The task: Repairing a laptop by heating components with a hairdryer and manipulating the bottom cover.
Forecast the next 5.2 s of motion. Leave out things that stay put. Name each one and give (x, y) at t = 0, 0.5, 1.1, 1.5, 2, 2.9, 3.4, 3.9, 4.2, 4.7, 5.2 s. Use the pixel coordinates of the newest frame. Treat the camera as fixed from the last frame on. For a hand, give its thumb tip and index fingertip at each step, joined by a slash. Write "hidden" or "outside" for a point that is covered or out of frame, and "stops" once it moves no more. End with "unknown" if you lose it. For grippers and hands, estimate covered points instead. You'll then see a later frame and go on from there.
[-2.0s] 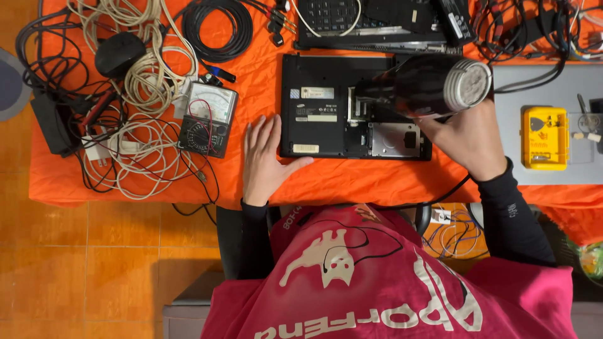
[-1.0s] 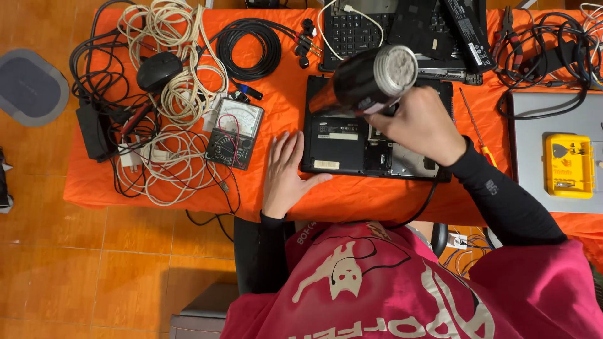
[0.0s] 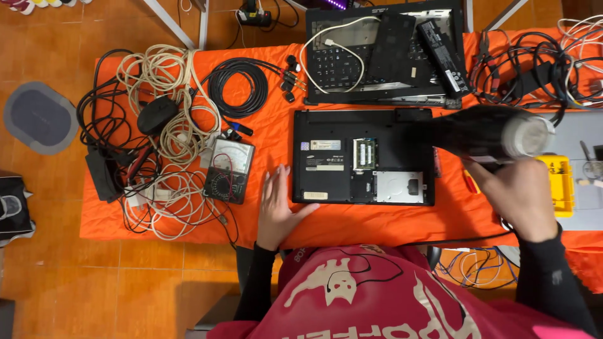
black hair dryer: (485, 135) (513, 181) (535, 166) (527, 165) (481, 184) (439, 189) (435, 171) (426, 161) (410, 163) (372, 52) (274, 25)
left hand: (317, 204)/(280, 164) (321, 197)/(288, 156) (323, 176)/(286, 137) (319, 178)/(280, 139) (325, 199)/(286, 157) (326, 201)/(289, 161) (326, 202)/(290, 161) (326, 202)/(290, 162) (324, 202)/(286, 160) (297, 157)/(280, 133) (316, 165)/(287, 127)
right hand: (462, 165)/(491, 189) (501, 206)/(505, 180) (509, 186)/(507, 163) (504, 190)/(504, 162) (479, 209)/(479, 178) (466, 222)/(472, 210) (460, 205)/(465, 195) (449, 191)/(448, 182) (433, 191)/(435, 182) (356, 98)/(364, 103) (272, 50)/(277, 59)

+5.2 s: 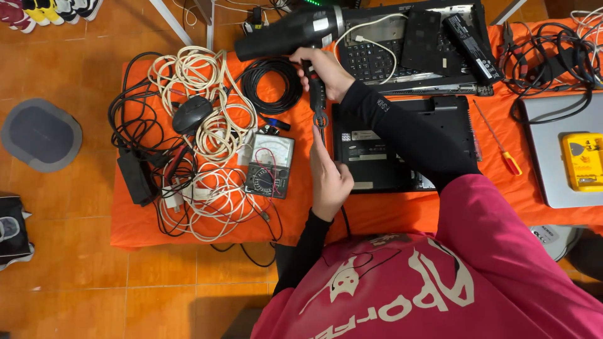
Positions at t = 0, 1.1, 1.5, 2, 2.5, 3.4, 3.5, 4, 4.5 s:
black hair dryer: (300, 32) (298, 48) stops
left hand: (341, 167)/(314, 129) (327, 172)/(320, 133) (321, 193)/(310, 166) (321, 242)/(317, 208) (362, 128)/(360, 101) (363, 105)/(367, 93) stops
right hand: (295, 56)/(299, 65) (327, 100)/(321, 81) (408, 116)/(396, 103) (430, 112)/(420, 104) (437, 103)/(428, 95) stops

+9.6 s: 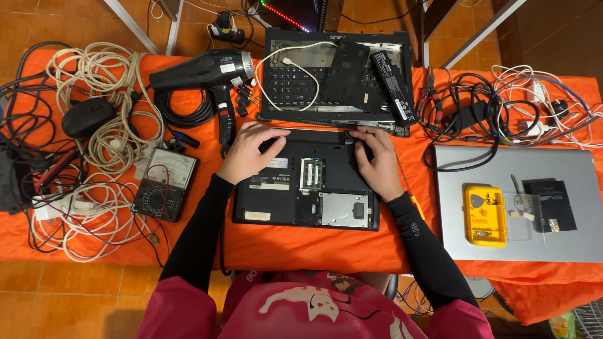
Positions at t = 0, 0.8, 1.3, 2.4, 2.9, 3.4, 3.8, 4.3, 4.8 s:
left hand: (284, 143)/(287, 134) (333, 230)/(319, 172) (330, 222)/(325, 178) (329, 225)/(323, 187) (330, 224)/(324, 188) (329, 223)/(322, 184) (330, 223)/(323, 189) (331, 222)/(323, 185) (331, 222)/(324, 183)

